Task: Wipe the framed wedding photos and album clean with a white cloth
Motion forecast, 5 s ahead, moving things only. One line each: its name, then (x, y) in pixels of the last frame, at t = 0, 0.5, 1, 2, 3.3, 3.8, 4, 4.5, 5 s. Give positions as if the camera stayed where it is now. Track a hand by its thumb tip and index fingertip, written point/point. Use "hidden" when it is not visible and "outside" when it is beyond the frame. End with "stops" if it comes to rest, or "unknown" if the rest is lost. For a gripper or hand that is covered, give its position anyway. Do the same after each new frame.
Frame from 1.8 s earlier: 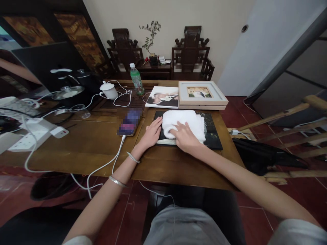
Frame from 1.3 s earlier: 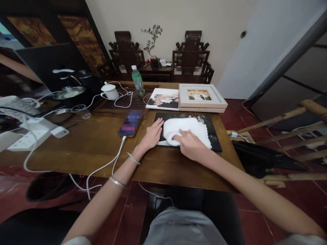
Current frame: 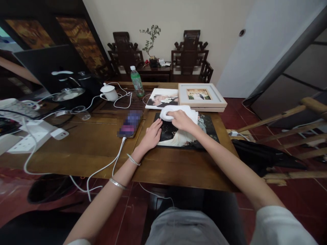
white fluffy cloth: (179, 114) (189, 114) (211, 131) (207, 117) (207, 119) (212, 143) (208, 126) (208, 126) (200, 138)
right hand: (175, 120)/(166, 117) (188, 118)/(178, 116) (217, 144)/(203, 141) (210, 126)/(199, 124) (209, 128)/(197, 125) (217, 158)/(201, 155) (211, 136)/(199, 134) (210, 137)/(198, 133) (202, 152)/(188, 149)

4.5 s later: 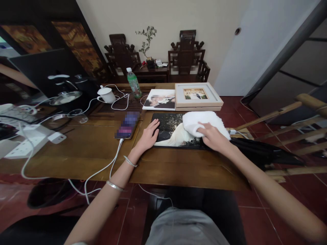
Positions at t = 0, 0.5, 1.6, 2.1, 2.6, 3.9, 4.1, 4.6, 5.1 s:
white fluffy cloth: (205, 125) (197, 137) (187, 135) (183, 116) (184, 141) (181, 114) (168, 113) (195, 113) (210, 130)
right hand: (207, 136)/(195, 133) (199, 151)/(185, 148) (187, 148)/(175, 146) (181, 124)/(171, 122) (185, 155)/(172, 153) (176, 121)/(168, 119) (162, 118)/(155, 117) (196, 120)/(185, 118) (215, 145)/(202, 142)

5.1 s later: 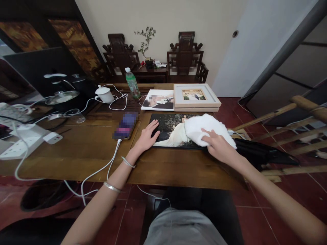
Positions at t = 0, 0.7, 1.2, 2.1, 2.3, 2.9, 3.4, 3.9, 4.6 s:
white fluffy cloth: (208, 131) (201, 116) (207, 126) (196, 116) (195, 114) (197, 144) (189, 115) (187, 144) (182, 114)
right hand: (213, 145)/(200, 142) (205, 123)/(195, 123) (210, 137)/(199, 137) (197, 122)/(188, 123) (196, 121)/(186, 121) (199, 161)/(184, 158) (186, 122)/(176, 121) (186, 159)/(173, 156) (177, 122)/(168, 118)

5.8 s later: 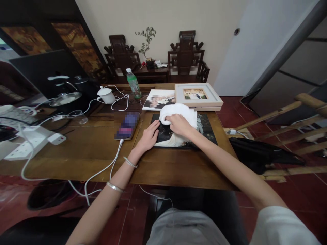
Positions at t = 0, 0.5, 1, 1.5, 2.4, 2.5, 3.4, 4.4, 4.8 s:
white fluffy cloth: (179, 115) (184, 144) (177, 123) (183, 132) (182, 113) (192, 114) (210, 130) (215, 140) (209, 133)
right hand: (174, 123)/(166, 122) (183, 158)/(172, 157) (172, 133)/(164, 131) (190, 144)/(180, 148) (179, 120)/(170, 117) (190, 120)/(180, 118) (214, 141)/(204, 143) (219, 155)/(206, 153) (213, 145)/(202, 146)

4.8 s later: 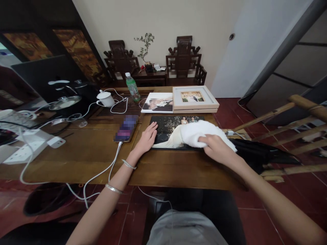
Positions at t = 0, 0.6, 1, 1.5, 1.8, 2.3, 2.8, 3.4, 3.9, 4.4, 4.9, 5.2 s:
white fluffy cloth: (206, 135) (197, 120) (202, 146) (191, 118) (189, 118) (191, 147) (183, 118) (183, 137) (180, 128) (179, 120) (181, 143) (182, 122)
right hand: (209, 146)/(199, 148) (198, 128)/(188, 128) (206, 163)/(192, 163) (189, 124)/(179, 124) (187, 125)/(177, 123) (191, 161)/(178, 161) (178, 122)/(170, 122) (183, 149)/(173, 149) (177, 136)/(168, 135) (175, 126)/(166, 125) (181, 154)/(171, 155) (178, 129)/(170, 127)

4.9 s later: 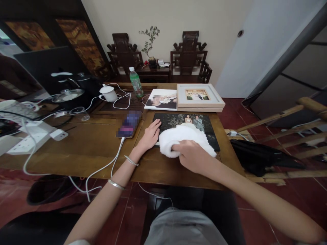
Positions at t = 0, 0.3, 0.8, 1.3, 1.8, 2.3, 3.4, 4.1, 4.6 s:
white fluffy cloth: (185, 142) (186, 120) (175, 134) (192, 124) (169, 113) (202, 117) (204, 115) (209, 140) (204, 116)
left hand: (160, 129)/(163, 123) (159, 129)/(163, 123) (155, 123)/(158, 116) (162, 127)/(163, 123) stops
right hand: (185, 153)/(174, 154) (182, 127)/(173, 125) (174, 146)/(164, 149) (190, 133)/(180, 133) (164, 118)/(157, 115) (203, 126)/(193, 125) (205, 121)/(195, 119) (214, 155)/(200, 154) (205, 126)/(195, 124)

